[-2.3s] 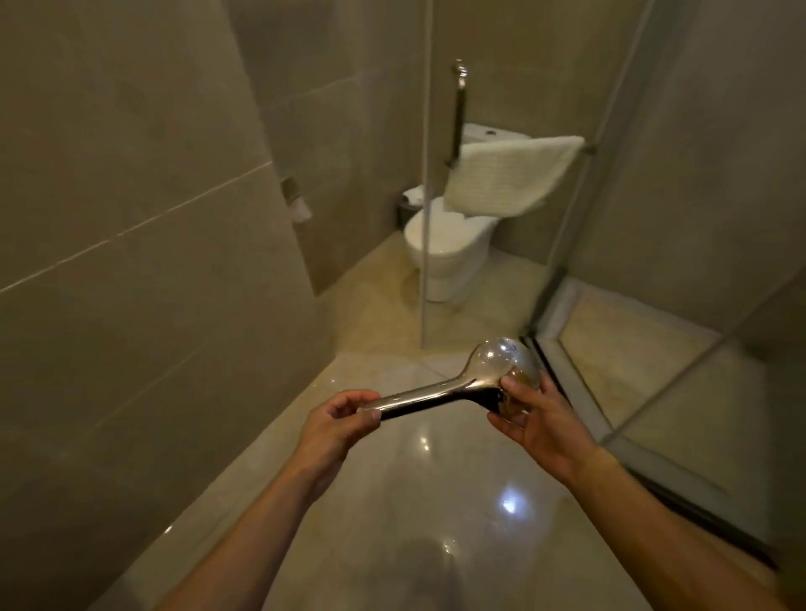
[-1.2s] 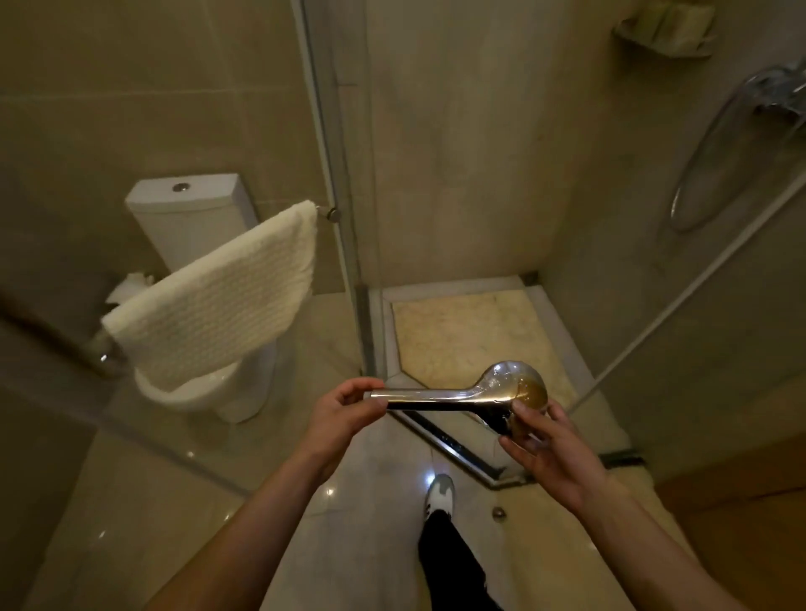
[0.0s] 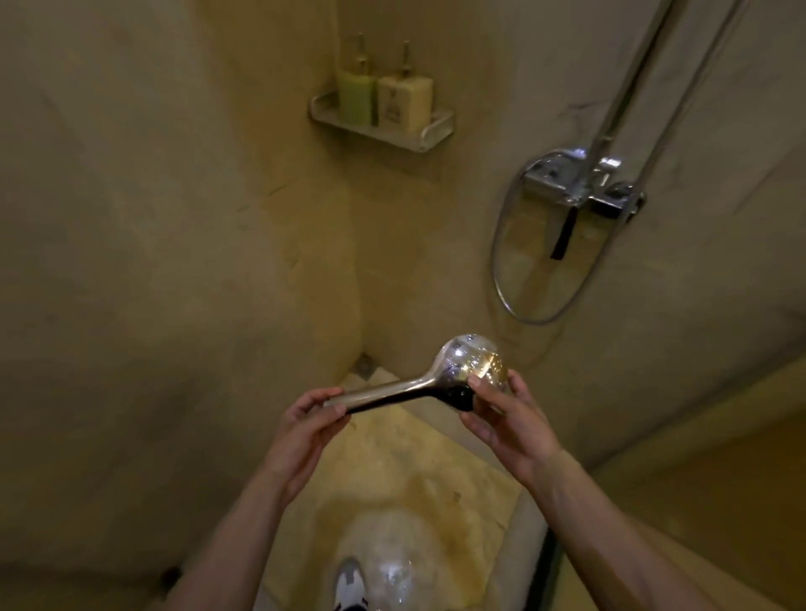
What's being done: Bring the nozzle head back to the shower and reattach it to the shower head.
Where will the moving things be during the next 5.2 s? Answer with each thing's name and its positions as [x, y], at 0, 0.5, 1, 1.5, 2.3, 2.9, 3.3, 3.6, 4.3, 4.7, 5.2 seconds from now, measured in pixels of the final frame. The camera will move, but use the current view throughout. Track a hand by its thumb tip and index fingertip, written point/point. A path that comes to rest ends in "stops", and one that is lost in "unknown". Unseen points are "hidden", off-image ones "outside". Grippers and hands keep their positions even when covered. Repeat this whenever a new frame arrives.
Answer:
chrome handheld shower head: [433, 383] [547, 311] [752, 202] outside outside outside outside outside outside outside outside
flexible metal shower hose: [554, 317] [554, 317] [554, 317] [554, 317] [688, 63] [662, 91] [706, 92] [678, 197] [516, 345] [523, 373] [494, 369]
left hand: [346, 410]/[343, 394] [458, 305]/[455, 298] [628, 234]/[623, 221] outside outside outside outside outside [700, 198]/[711, 198] [691, 200]/[713, 193] [697, 212]/[719, 196]
right hand: [468, 383]/[486, 367] [586, 321]/[598, 313] [759, 201]/[754, 197] outside outside outside outside outside outside outside outside

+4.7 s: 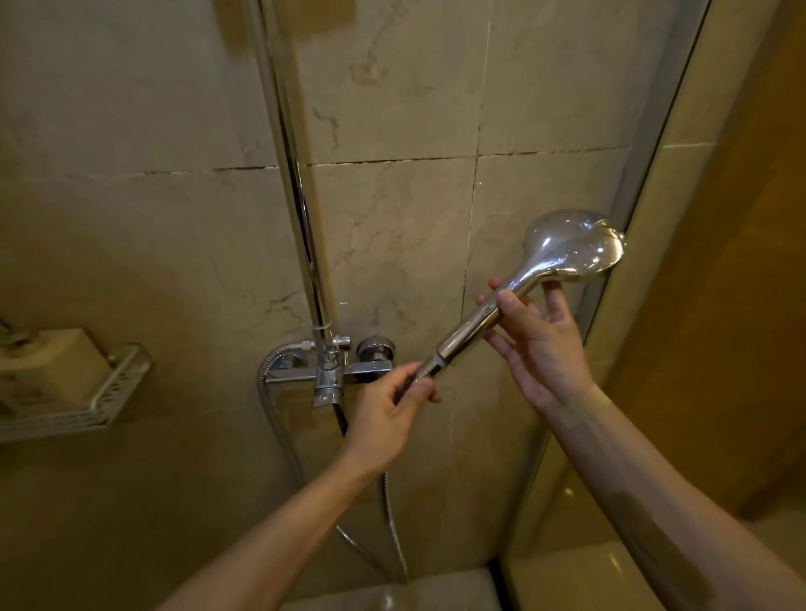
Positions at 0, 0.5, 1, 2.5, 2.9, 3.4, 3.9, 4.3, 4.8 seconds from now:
chrome handheld shower head: [529, 276] [548, 301] [529, 297] [510, 308] [503, 301] [501, 292] [498, 296] [525, 296] [516, 292]
flexible metal shower hose: [394, 542] [364, 560] [383, 558] [361, 573] [365, 569] [365, 570] [369, 576] stops
left hand: [428, 381]/[441, 367] [439, 385]/[446, 365] [434, 387]/[443, 377] [417, 398]/[425, 381] [416, 395]/[417, 370] [412, 391]/[417, 375] [413, 397]/[418, 399] [423, 392]/[426, 366] [421, 393]/[424, 368]
right hand: [496, 299]/[521, 263] [493, 296]/[500, 301] [480, 322]/[482, 305] [463, 346]/[462, 304] [457, 326]/[464, 313] [452, 310]/[465, 298] [454, 328]/[463, 301] [458, 301]/[476, 318] [452, 306]/[472, 321]

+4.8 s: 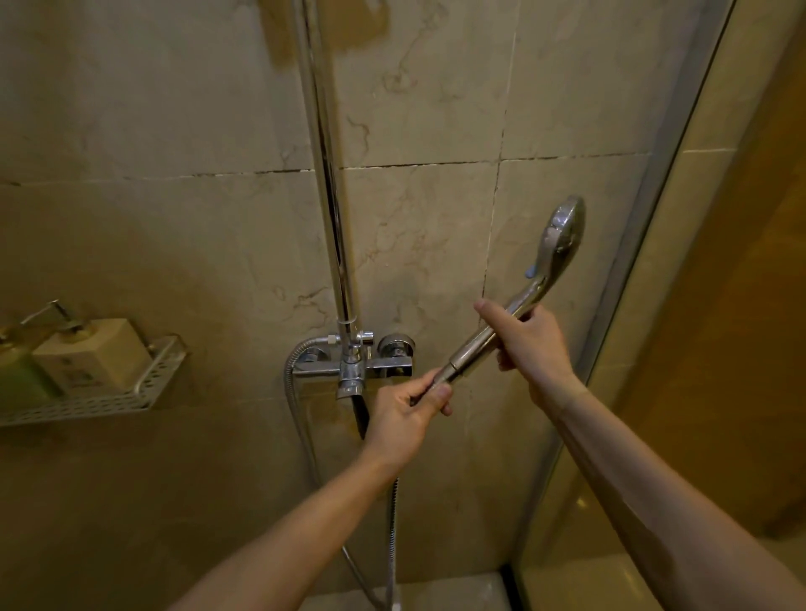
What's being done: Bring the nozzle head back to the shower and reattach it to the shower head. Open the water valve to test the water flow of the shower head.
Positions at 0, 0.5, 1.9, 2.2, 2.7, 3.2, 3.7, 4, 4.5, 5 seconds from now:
chrome handheld shower head: [536, 290] [546, 289] [512, 284] [520, 301] [545, 378] [610, 482] [644, 552] [643, 540] [624, 533] [627, 531]
flexible metal shower hose: [392, 561] [395, 561] [384, 549] [387, 553] [429, 579] [373, 597] outside [343, 592] [369, 598] outside
left hand: [443, 385]/[445, 362] [447, 383]/[448, 358] [434, 382]/[430, 356] [446, 394]/[452, 382] [345, 426]/[332, 431] [358, 432]/[362, 432] [358, 427]/[365, 435] [358, 432]/[355, 448] stops
right hand: [474, 302]/[492, 317] [477, 306]/[499, 318] [463, 305]/[476, 307] [476, 313]/[483, 322] [525, 392]/[521, 390] [602, 475]/[586, 495] [636, 546]/[619, 571] [635, 533]/[620, 561] [619, 525]/[609, 552] [625, 524]/[610, 557]

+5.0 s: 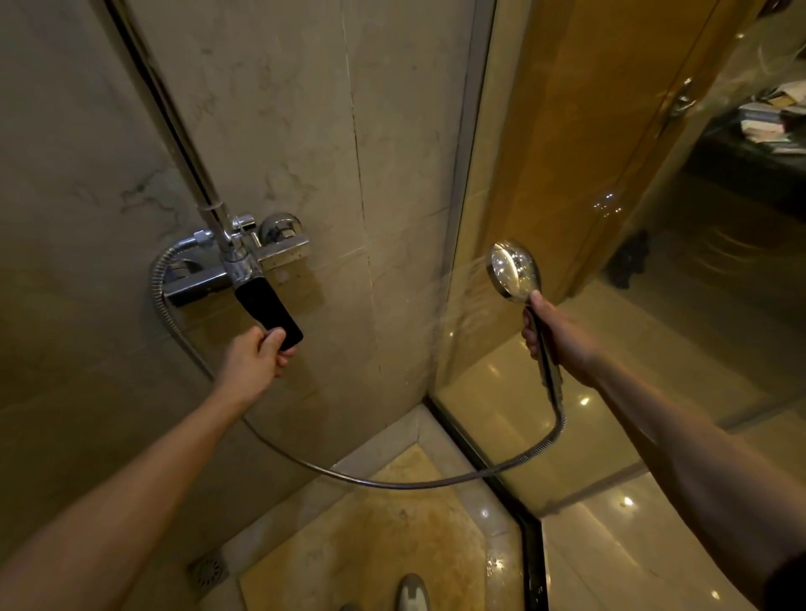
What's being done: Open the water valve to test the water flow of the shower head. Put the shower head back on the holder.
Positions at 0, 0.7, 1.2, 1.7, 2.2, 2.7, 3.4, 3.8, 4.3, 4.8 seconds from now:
chrome handheld shower head: [531, 300] [529, 295] [517, 286] [506, 276] [401, 129] outside hidden hidden hidden hidden
flexible metal shower hose: [346, 479] [359, 447] [342, 461] [339, 458] [430, 379] [379, 87] outside outside outside outside
left hand: [279, 330]/[285, 344] [278, 331]/[287, 341] [279, 328]/[287, 342] [277, 325]/[284, 332] [225, 281]/[229, 287] outside outside outside outside outside
right hand: [530, 295]/[524, 324] [528, 284]/[524, 317] [515, 279]/[511, 309] [494, 278]/[495, 287] [395, 153]/[395, 150] outside unknown

